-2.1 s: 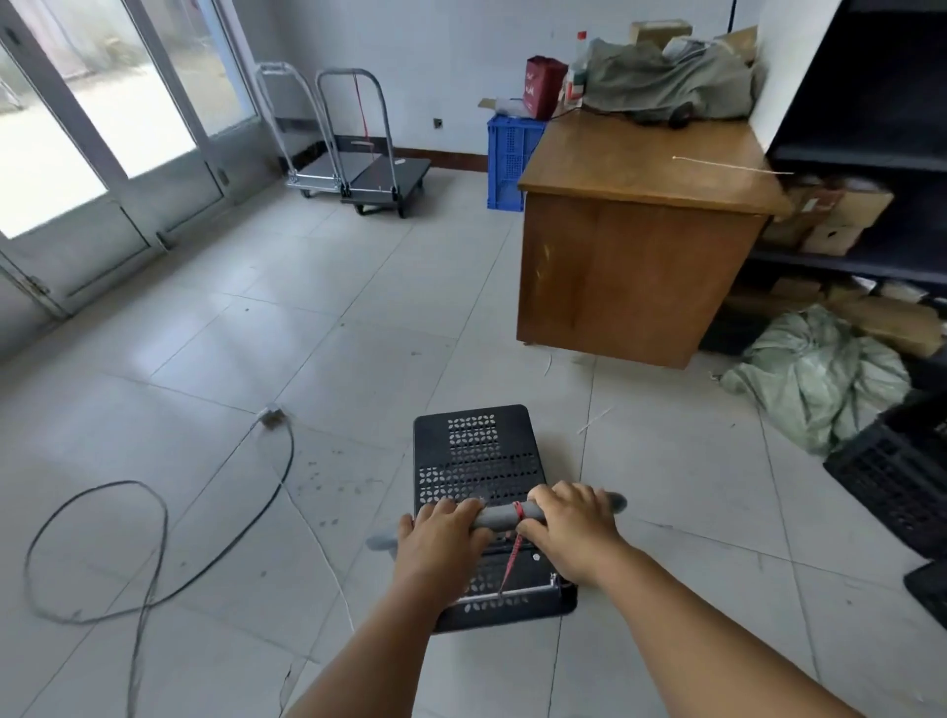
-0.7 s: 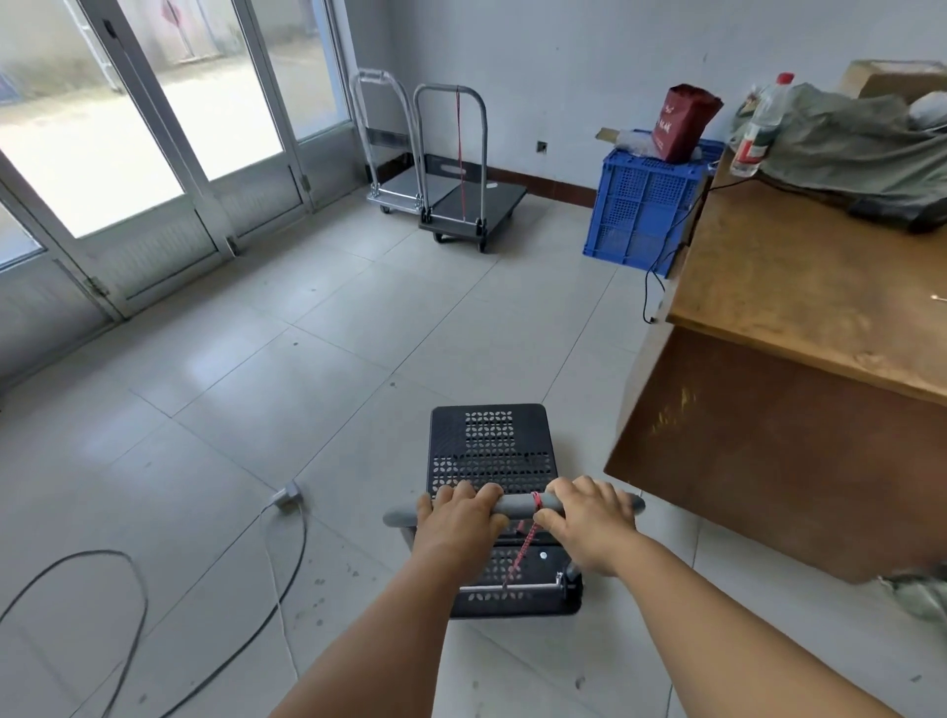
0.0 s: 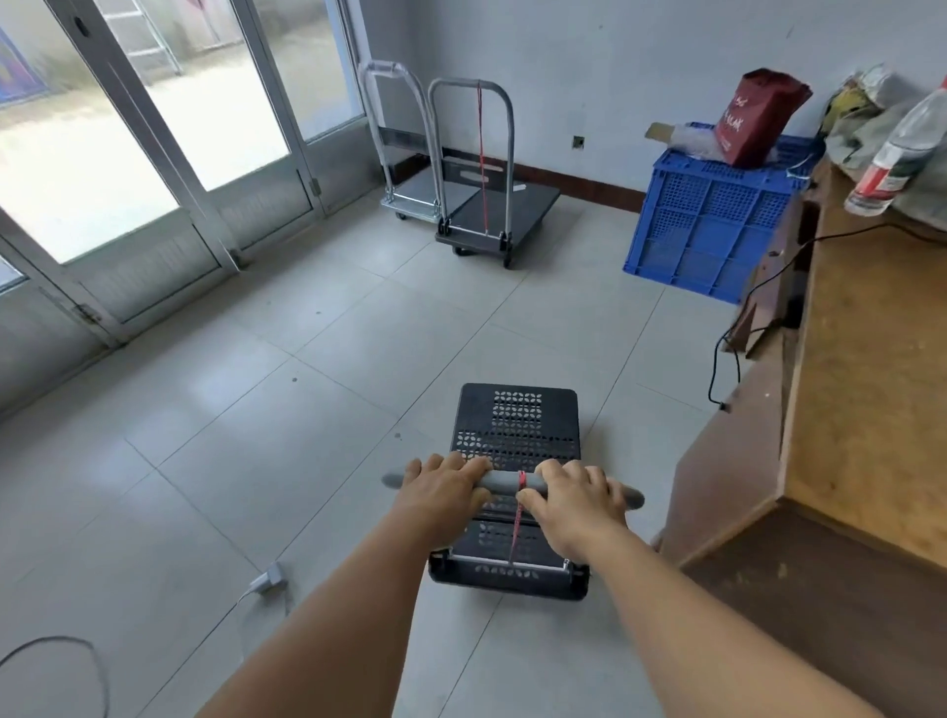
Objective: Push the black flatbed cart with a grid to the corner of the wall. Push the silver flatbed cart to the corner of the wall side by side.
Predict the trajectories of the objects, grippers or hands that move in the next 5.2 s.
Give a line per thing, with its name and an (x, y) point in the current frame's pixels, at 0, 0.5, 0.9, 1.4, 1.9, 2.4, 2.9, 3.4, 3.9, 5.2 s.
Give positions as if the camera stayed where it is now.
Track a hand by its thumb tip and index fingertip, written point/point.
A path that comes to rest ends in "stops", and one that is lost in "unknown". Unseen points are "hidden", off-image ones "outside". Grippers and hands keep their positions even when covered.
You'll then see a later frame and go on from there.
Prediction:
black flatbed cart with grid deck: (512, 483) (510, 336) (507, 274) (533, 205) (540, 164) (547, 141) (563, 120) (577, 249) stops
left hand: (489, 481)/(488, 460) (505, 337)/(505, 332) (502, 268)/(503, 267) (522, 198)/(523, 199) (542, 161)/(542, 164) (547, 134)/(548, 137) (556, 114)/(560, 112) (521, 97)/(521, 85) (423, 71)/(421, 62) (365, 50)/(364, 43)
right hand: (520, 483)/(537, 478) (530, 338)/(544, 340) (524, 268)/(537, 274) (540, 200)/(551, 207) (558, 159)/(566, 165) (561, 132)/(569, 138) (573, 114)/(580, 121) (541, 92)/(550, 89) (439, 68)/(449, 66) (384, 51)/(395, 47)

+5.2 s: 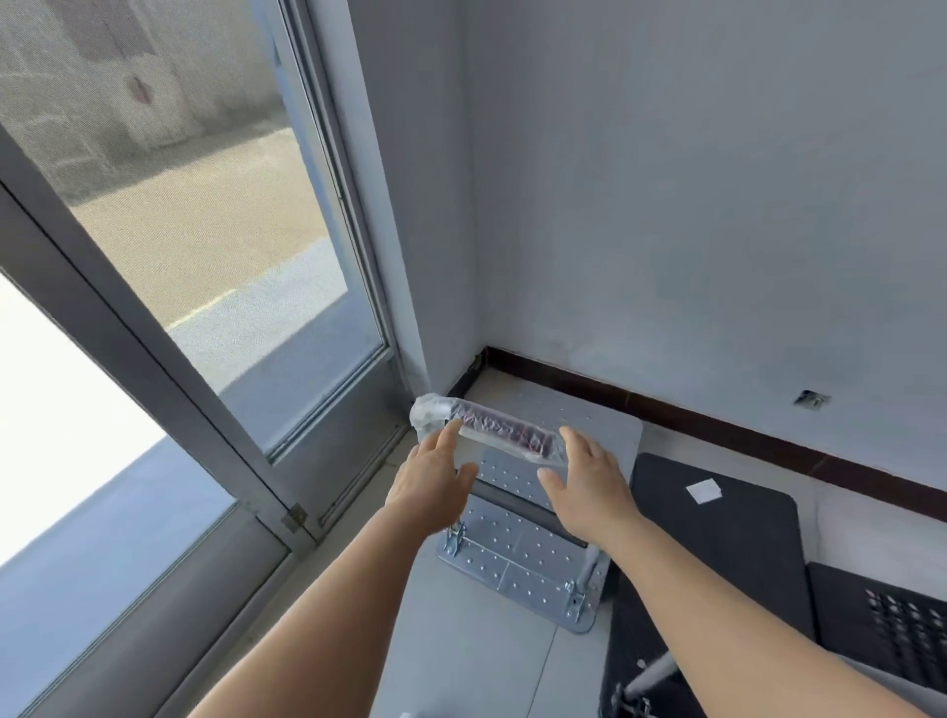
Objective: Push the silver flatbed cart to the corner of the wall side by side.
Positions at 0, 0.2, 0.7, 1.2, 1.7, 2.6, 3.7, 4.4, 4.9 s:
silver flatbed cart: (533, 496) (533, 494) (536, 490) (526, 527) (510, 583) (499, 537) (488, 460) (482, 430) (487, 431)
left hand: (472, 457)/(456, 412) (459, 427)/(454, 388) (455, 424)/(456, 406) (427, 497)/(422, 480) (398, 589)/(391, 565) (434, 466)/(419, 460) (418, 336)/(416, 328) (411, 293)/(412, 294) (420, 298)/(420, 297)
right hand: (542, 464)/(564, 421) (528, 449)/(547, 413) (507, 445)/(535, 441) (487, 523)/(512, 520) (473, 619)/(499, 605) (497, 472)/(511, 461) (464, 343)/(482, 343) (449, 304)/(466, 306) (458, 306)/(475, 305)

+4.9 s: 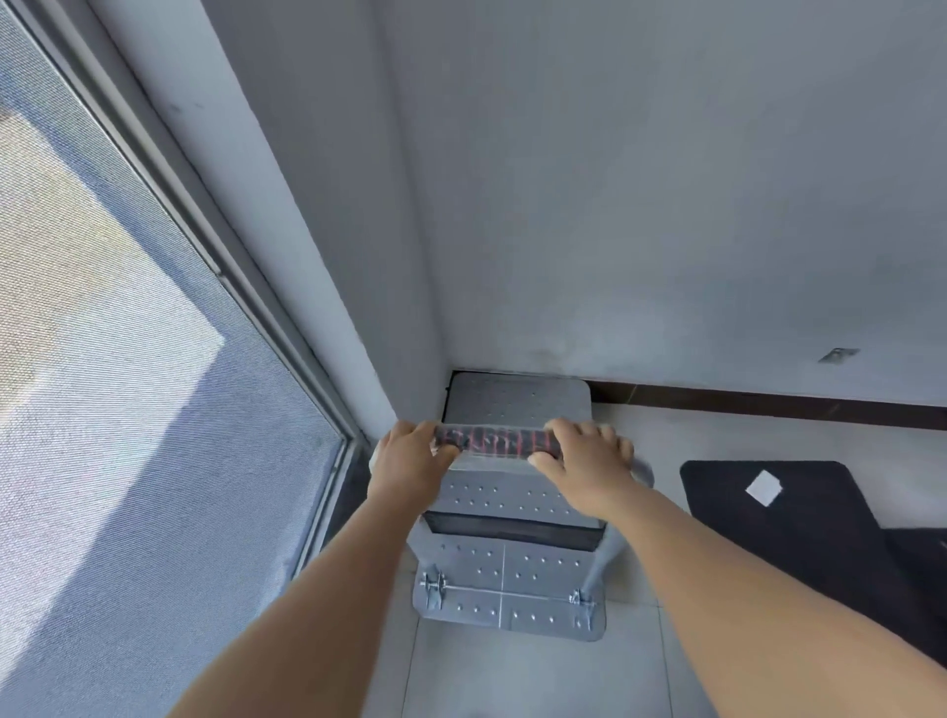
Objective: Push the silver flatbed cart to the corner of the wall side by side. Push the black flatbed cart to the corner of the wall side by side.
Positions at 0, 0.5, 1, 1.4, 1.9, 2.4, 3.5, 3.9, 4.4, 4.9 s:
black flatbed cart with solid deck: (799, 563) (799, 563) (799, 563) (799, 563) (799, 563) (799, 563) (775, 615) (735, 572) (705, 535) (681, 521)
left hand: (451, 441)/(440, 429) (500, 504)/(452, 445) (738, 692)/(652, 594) outside outside outside outside outside outside (938, 554)/(879, 522)
right hand: (533, 446)/(547, 425) (590, 505)/(602, 442) (809, 665)/(792, 574) outside outside outside outside outside outside outside

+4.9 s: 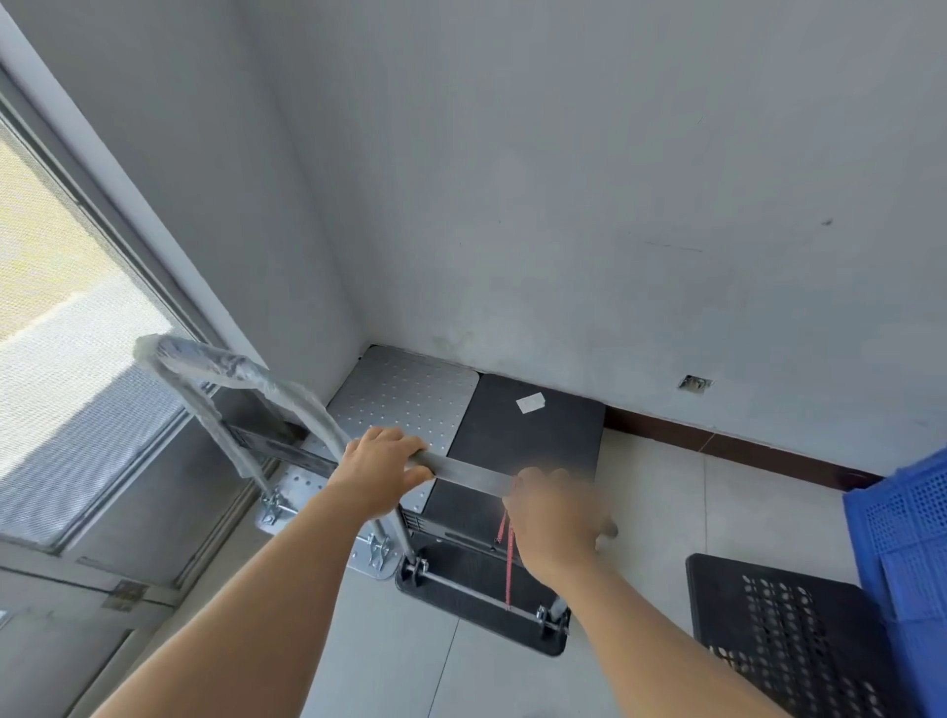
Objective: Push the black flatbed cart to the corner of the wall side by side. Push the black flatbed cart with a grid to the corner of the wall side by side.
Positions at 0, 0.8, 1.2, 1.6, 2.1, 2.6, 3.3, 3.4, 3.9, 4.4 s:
black flatbed cart with grid deck: (796, 651) (796, 651) (796, 651) (796, 651) (796, 651) (796, 651) outside outside outside outside
left hand: (431, 463)/(427, 443) (465, 529)/(437, 459) (636, 717)/(593, 602) outside unknown
right hand: (513, 489)/(519, 484) (528, 548)/(556, 487) outside/(731, 649) outside unknown

